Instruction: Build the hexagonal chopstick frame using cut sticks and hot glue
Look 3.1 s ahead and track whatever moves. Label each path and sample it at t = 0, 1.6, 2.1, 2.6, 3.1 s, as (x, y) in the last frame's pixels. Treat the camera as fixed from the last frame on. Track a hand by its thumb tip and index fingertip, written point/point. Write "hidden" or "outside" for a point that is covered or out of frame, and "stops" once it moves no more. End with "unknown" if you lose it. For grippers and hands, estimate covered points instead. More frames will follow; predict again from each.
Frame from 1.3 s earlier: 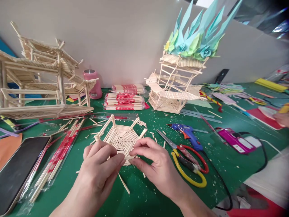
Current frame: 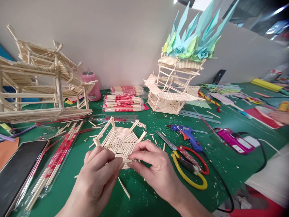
short cut wooden stick: (126, 161) (113, 164) (142, 171) (177, 185) (182, 186)
left hand: (117, 166)/(125, 167) (105, 166)/(112, 160) (134, 191)/(139, 169) (182, 191)/(180, 181) (187, 175)/(181, 182)
right hand: (131, 161)/(126, 160) (117, 164)/(113, 169) (154, 170)/(144, 192) (187, 177)/(172, 180) (201, 147)/(200, 139)

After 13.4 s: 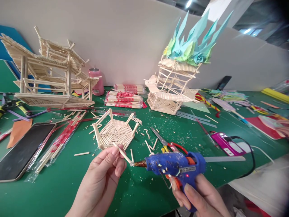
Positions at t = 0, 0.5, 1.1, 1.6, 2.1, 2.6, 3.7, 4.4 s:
short cut wooden stick: (123, 154) (123, 155) (120, 158) (104, 160) (112, 157) (119, 165) (110, 148) (108, 147)
blue hot glue gun: (178, 166) (179, 165) (215, 145) (193, 135) (183, 133) stops
left hand: (120, 148)/(122, 152) (120, 148)/(122, 154) (120, 163)/(120, 161) (101, 161)/(100, 161) (110, 154)/(111, 154) (120, 166)/(121, 167) (93, 154)/(94, 144) (99, 150)/(100, 134)
right hand: (183, 180)/(175, 184) (182, 179)/(173, 183) (219, 160)/(207, 153) (188, 141)/(190, 143) (184, 136)/(187, 137) (124, 170)/(125, 173) (109, 150)/(105, 147) (107, 149)/(104, 147)

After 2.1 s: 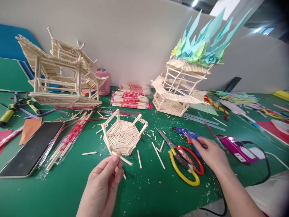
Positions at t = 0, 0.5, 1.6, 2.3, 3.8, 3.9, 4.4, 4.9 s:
short cut wooden stick: (122, 159) (130, 168) (121, 150) (118, 149) (112, 147) (113, 147) (120, 145) (121, 145)
left hand: (121, 156)/(121, 155) (132, 169)/(131, 170) (103, 155)/(103, 145) (109, 152)/(110, 135) (111, 145)/(115, 147) (112, 144)/(115, 148) (113, 143)/(115, 147) (111, 146)/(114, 149)
right hand: (193, 139)/(196, 141) (135, 173)/(137, 177) (120, 152)/(116, 149) (117, 151)/(114, 149) (121, 158)/(119, 156) (127, 158)/(128, 157) (129, 149)/(127, 144) (130, 149)/(127, 144)

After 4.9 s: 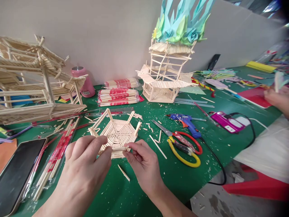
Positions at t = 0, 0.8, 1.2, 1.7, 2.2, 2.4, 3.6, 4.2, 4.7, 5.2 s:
short cut wooden stick: (116, 149) (119, 149) (124, 149) (125, 148) (125, 148) (125, 147) (105, 152) stops
left hand: (105, 154)/(109, 156) (112, 151)/(116, 153) (119, 151)/(122, 155) (119, 152)/(120, 160) (119, 154)/(120, 159) (119, 152)/(119, 159) (100, 153)/(102, 145) (98, 154)/(102, 146) (99, 154)/(102, 146) (101, 155)/(103, 145)
right hand: (126, 151)/(123, 147) (126, 152)/(122, 148) (127, 151)/(123, 149) (124, 151)/(119, 150) (124, 150)/(119, 152) (125, 151)/(120, 151) (111, 148)/(117, 157) (110, 149)/(116, 158) (108, 149)/(115, 158) (108, 155)/(107, 148)

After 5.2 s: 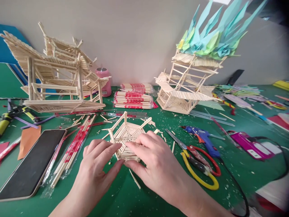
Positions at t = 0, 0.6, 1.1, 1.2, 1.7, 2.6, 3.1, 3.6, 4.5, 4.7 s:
short cut wooden stick: (124, 154) (136, 155) (141, 153) (141, 153) (141, 153) (142, 153) (142, 152) (142, 153) (130, 155) (130, 155)
left hand: (119, 157)/(123, 147) (134, 158)/(140, 152) (141, 154)/(144, 157) (140, 154)/(143, 158) (142, 152)/(143, 158) (142, 151)/(145, 158) (144, 151)/(144, 159) (144, 151)/(143, 160) (120, 160)/(126, 143) (117, 157)/(123, 145)
right hand: (127, 159)/(127, 151) (144, 162)/(144, 150) (143, 156)/(141, 156) (143, 156)/(141, 156) (144, 156)/(140, 157) (145, 156)/(140, 157) (145, 156)/(141, 160) (146, 154)/(142, 160) (146, 158)/(147, 142) (134, 157)/(130, 151)

